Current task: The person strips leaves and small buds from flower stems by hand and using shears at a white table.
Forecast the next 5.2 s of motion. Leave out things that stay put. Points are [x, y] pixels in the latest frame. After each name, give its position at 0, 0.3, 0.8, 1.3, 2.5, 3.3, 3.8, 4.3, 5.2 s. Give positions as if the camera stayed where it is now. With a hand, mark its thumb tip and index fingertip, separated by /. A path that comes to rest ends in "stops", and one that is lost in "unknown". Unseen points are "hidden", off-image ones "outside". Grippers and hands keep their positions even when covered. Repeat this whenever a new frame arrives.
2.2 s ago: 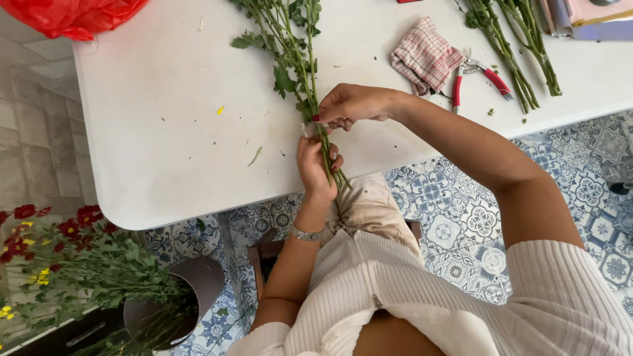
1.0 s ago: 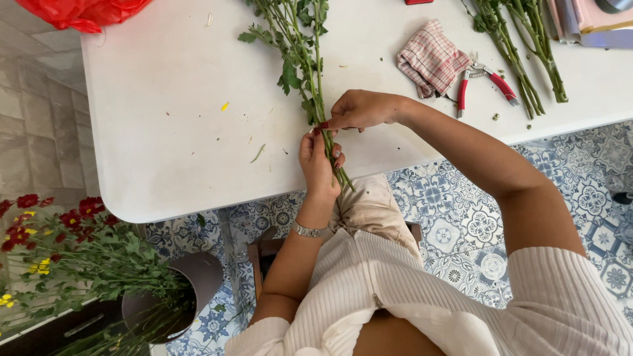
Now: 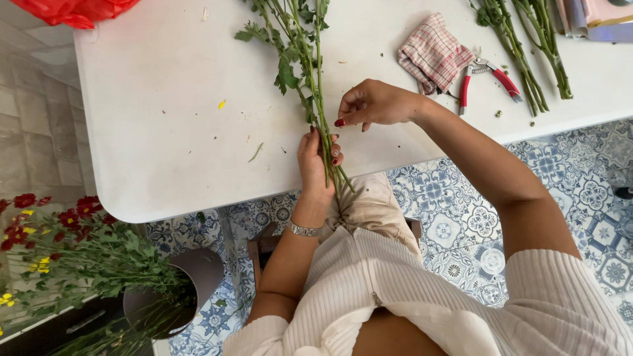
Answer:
bunch of leafy flower stems: [301, 61] [304, 63] [304, 62] [304, 63] [303, 62] [306, 62] [305, 60] [308, 60] [298, 38]
left hand: [315, 128]/[320, 137] [324, 131]/[331, 136] [321, 135]/[327, 137] [326, 142]/[331, 142] [326, 150]/[330, 147] [337, 159]/[337, 160] [334, 161]/[342, 158] [347, 161]/[365, 168] [319, 26]/[327, 28]
right hand: [338, 127]/[342, 126] [337, 128]/[340, 126] [337, 129]/[340, 126] [336, 132]/[335, 133] [326, 147]/[306, 128] [331, 123]/[320, 128] [328, 144]/[326, 105] [342, 142]/[317, 142] [344, 159]/[335, 153]

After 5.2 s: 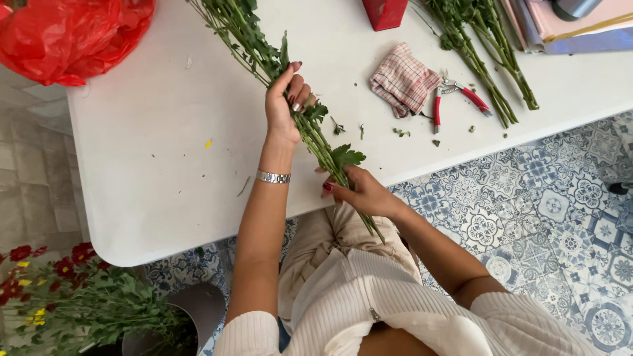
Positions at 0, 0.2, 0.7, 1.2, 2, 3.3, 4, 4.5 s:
bunch of leafy flower stems: [275, 79] [282, 76] [294, 87] [294, 92] [272, 70] [279, 78] [293, 83] [301, 91]
left hand: [293, 67]/[300, 68] [295, 65]/[303, 78] [304, 70]/[301, 83] [303, 71]/[303, 85] [294, 70]/[299, 77] [278, 67]/[283, 69] [298, 72]/[305, 74] [297, 71]/[305, 71]
right hand: [329, 185]/[321, 180] [342, 170]/[324, 162] [355, 153]/[333, 156] [365, 176]/[354, 168] [361, 165]/[329, 171] [351, 180]/[345, 179] [366, 173]/[354, 177] [349, 177]/[332, 202]

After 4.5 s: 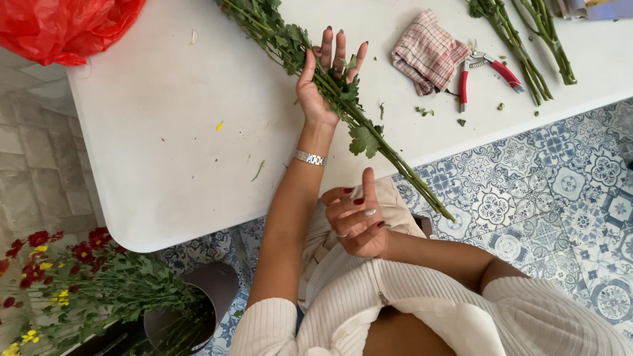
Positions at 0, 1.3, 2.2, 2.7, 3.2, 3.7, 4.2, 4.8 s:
bunch of leafy flower stems: [315, 71] [317, 61] [317, 66] [311, 66] [299, 67] [302, 70] [308, 72] [310, 71]
left hand: [310, 49]/[319, 49] [330, 50]/[350, 45] [327, 48]/[345, 42] [322, 46]/[328, 45] [351, 141]/[343, 135] [371, 163]/[368, 157] [379, 162]/[378, 156] [374, 162]/[390, 156]
right hand: [368, 167]/[351, 194] [412, 149]/[410, 154] [406, 148]/[392, 156] [403, 170]/[387, 181] [389, 167]/[396, 192] [391, 163]/[388, 190] [390, 163]/[392, 199] [389, 167]/[387, 198]

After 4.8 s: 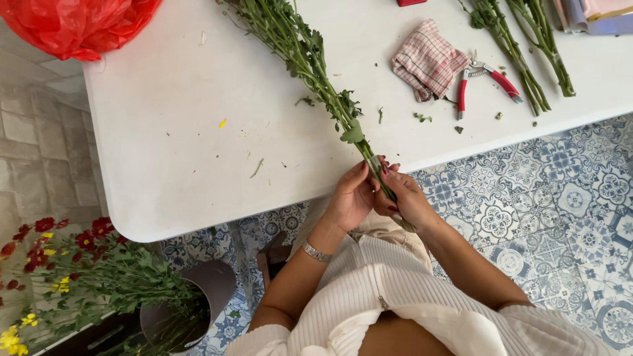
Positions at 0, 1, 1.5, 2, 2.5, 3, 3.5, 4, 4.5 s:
bunch of leafy flower stems: [309, 69] [300, 57] [306, 69] [309, 70] [319, 55] [389, 15] outside outside outside
left hand: [368, 161]/[384, 156] [384, 162]/[391, 157] [357, 120]/[346, 110] [362, 121]/[344, 102] [348, 83]/[334, 78] [422, 54]/[406, 31] [362, 38]/[355, 26] [287, 42]/[286, 32] [279, 45]/[280, 33]
right hand: [383, 166]/[379, 196] [393, 174]/[386, 197] [398, 190]/[395, 211] [372, 159]/[373, 161] [388, 162]/[382, 162] [435, 142]/[421, 138] [533, 60]/[529, 63] outside [494, 1]/outside

